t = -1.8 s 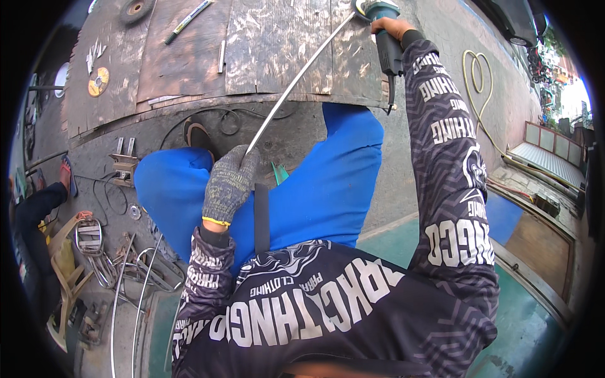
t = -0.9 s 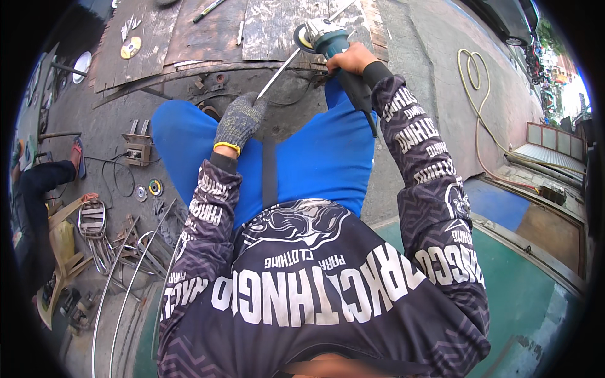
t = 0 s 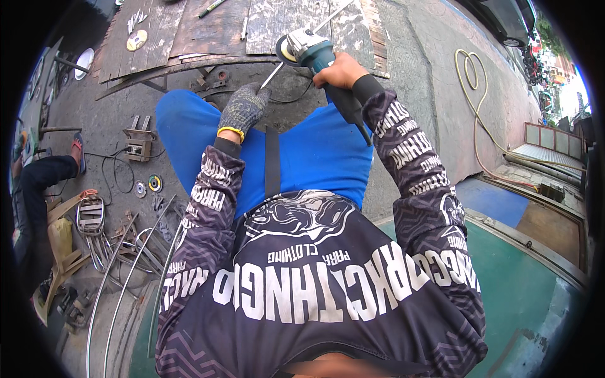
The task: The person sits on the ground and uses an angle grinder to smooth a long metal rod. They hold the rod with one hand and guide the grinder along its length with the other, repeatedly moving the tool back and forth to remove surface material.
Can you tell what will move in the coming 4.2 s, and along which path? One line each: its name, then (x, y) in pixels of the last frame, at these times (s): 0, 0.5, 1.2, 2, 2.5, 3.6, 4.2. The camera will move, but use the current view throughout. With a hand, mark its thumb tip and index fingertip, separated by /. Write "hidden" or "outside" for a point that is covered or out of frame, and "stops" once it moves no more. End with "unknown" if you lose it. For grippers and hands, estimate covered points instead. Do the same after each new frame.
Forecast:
teal angle grinder: (324, 65) (341, 57) (376, 34) (412, 14) (398, 17) (327, 52) (341, 49)
long thin metal rod: (272, 75) (280, 68) (292, 65) (315, 54) (313, 54) (277, 64) (283, 58)
left hand: (267, 90)/(259, 89) (268, 90)/(260, 89) (273, 100)/(265, 99) (278, 109)/(276, 107) (276, 109)/(272, 107) (266, 83)/(258, 82) (264, 84)/(256, 83)
right hand: (317, 82)/(331, 72) (333, 70)/(345, 61) (365, 40)/(371, 43) (398, 8)/(404, 15) (384, 19)/(394, 21) (320, 71)/(336, 62) (333, 64)/(346, 58)

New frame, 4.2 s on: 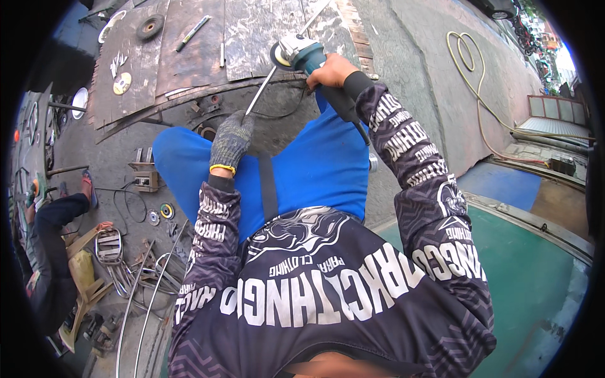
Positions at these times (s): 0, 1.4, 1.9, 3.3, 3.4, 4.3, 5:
teal angle grinder: (317, 67) (377, 7) (367, 20) (305, 76) (310, 72) (358, 31) (385, 6)
long thin metal rod: (263, 87) (288, 74) (285, 75) (258, 94) (260, 91) (279, 76) (288, 76)
left hand: (249, 116)/(243, 114) (259, 139)/(256, 134) (260, 133)/(256, 130) (251, 113)/(243, 113) (251, 114)/(245, 114) (261, 128)/(254, 125) (267, 134)/(260, 130)
right hand: (311, 85)/(324, 74) (363, 8)/(370, 13) (354, 24)/(362, 25) (300, 100)/(317, 82) (306, 94)/(321, 77) (345, 38)/(355, 38) (371, 7)/(379, 11)

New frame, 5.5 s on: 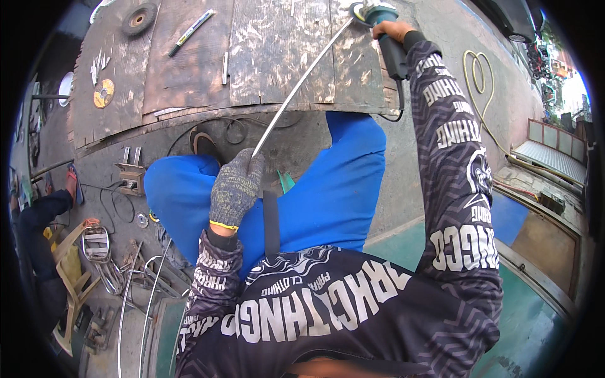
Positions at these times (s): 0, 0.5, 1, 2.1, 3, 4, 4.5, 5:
teal angle grinder: (387, 32) (348, 57) (315, 80) (327, 74) (369, 41) (387, 26) (345, 52) (314, 73)
long thin metal rod: (290, 96) (277, 90) (261, 102) (263, 98) (281, 91) (291, 91) (274, 94) (265, 102)
left hand: (259, 160)/(255, 154) (251, 140)/(246, 135) (249, 131)/(243, 127) (249, 133)/(240, 125) (254, 147)/(248, 139) (262, 155)/(256, 150) (251, 143)/(245, 137) (252, 134)/(245, 126)
right hand: (371, 32)/(379, 35) (334, 68)/(347, 65) (309, 103)/(325, 88) (321, 95)/(336, 83) (355, 47)/(363, 46) (372, 26)/(378, 29) (336, 65)/(347, 62) (308, 97)/(323, 85)

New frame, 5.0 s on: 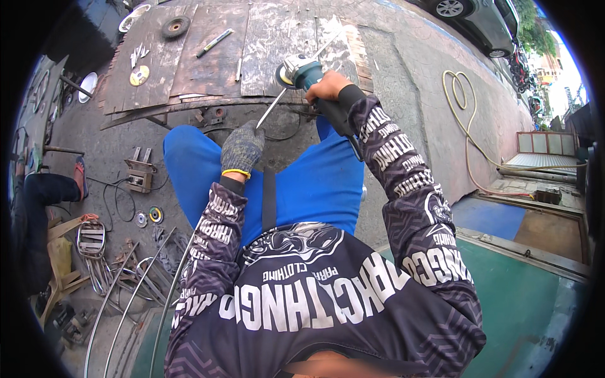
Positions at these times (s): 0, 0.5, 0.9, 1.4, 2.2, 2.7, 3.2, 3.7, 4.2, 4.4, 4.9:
teal angle grinder: (315, 82) (308, 92) (330, 76) (361, 48) (363, 45) (338, 78) (318, 101) (321, 96) (354, 68) (365, 54) (370, 39)
long thin metal rod: (273, 105) (268, 111) (279, 101) (293, 89) (295, 89) (284, 99) (270, 110) (271, 107) (286, 99) (293, 94) (295, 89)
left hand: (260, 131)/(254, 126) (260, 131)/(254, 126) (260, 134)/(255, 129) (266, 140)/(260, 135) (268, 142)/(263, 136) (266, 134)/(259, 129) (263, 128)/(257, 126) (262, 128)/(256, 127) (268, 136)/(262, 134) (269, 139)/(264, 137) (270, 139)/(267, 136)
right hand: (310, 101)/(322, 94) (304, 111)/(317, 103) (323, 90)/(334, 85) (348, 53)/(354, 55) (350, 49)/(358, 51) (328, 89)/(342, 86) (310, 115)/(323, 103) (314, 112)/(326, 101) (342, 77)/(354, 74) (353, 58)/(362, 60) (358, 39)/(365, 43)

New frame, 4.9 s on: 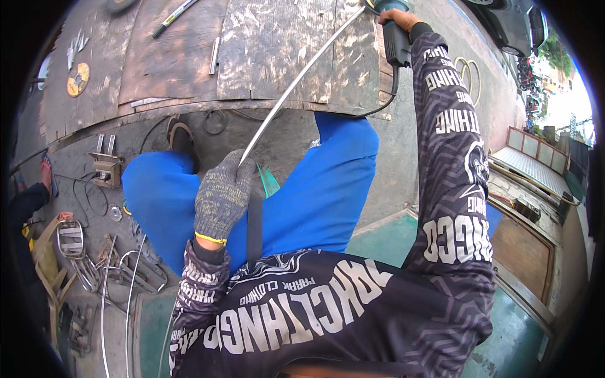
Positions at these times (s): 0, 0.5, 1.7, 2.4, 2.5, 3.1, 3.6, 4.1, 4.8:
teal angle grinder: (393, 22) (367, 53) (316, 92) (329, 90) (336, 85) (376, 62) (401, 56) (404, 37) (391, 45)
long thin metal rod: (288, 91) (274, 100) (254, 101) (258, 100) (261, 99) (270, 109) (280, 110) stops
left hand: (251, 164)/(246, 155) (246, 150)/(239, 144) (246, 127)/(239, 118) (242, 133)/(234, 126) (243, 135)/(235, 129) (250, 160)/(241, 153) (253, 174)/(246, 166) stops
right hand: (379, 19)/(386, 24) (350, 63)/(361, 59) (292, 107)/(313, 87) (314, 111)/(334, 90) (322, 105)/(341, 87) (359, 63)/(372, 64) (386, 46)/(390, 46) (390, 28)/(395, 33) (374, 46)/(385, 47)

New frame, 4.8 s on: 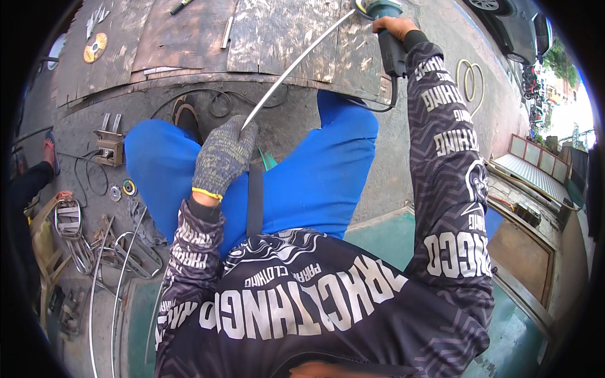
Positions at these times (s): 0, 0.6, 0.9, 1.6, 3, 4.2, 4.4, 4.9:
teal angle grinder: (389, 28) (322, 71) (317, 77) (389, 37) (329, 62) (396, 28) (396, 20) (368, 42)
long thin metal rod: (287, 72) (258, 85) (254, 90) (283, 76) (264, 80) (286, 74) (287, 66) (276, 73)
left hand: (251, 127)/(245, 125) (245, 112)/(237, 105) (245, 111)/(239, 105) (249, 130)/(242, 127) (246, 108)/(240, 107) (249, 132)/(241, 130) (248, 132)/(241, 128) (248, 118)/(241, 116)
right hand: (373, 28)/(383, 31) (309, 88)/(330, 74) (304, 96)/(325, 77) (373, 36)/(385, 41) (314, 76)/(331, 73) (379, 27)/(388, 31) (382, 16)/(389, 22) (351, 49)/(366, 48)

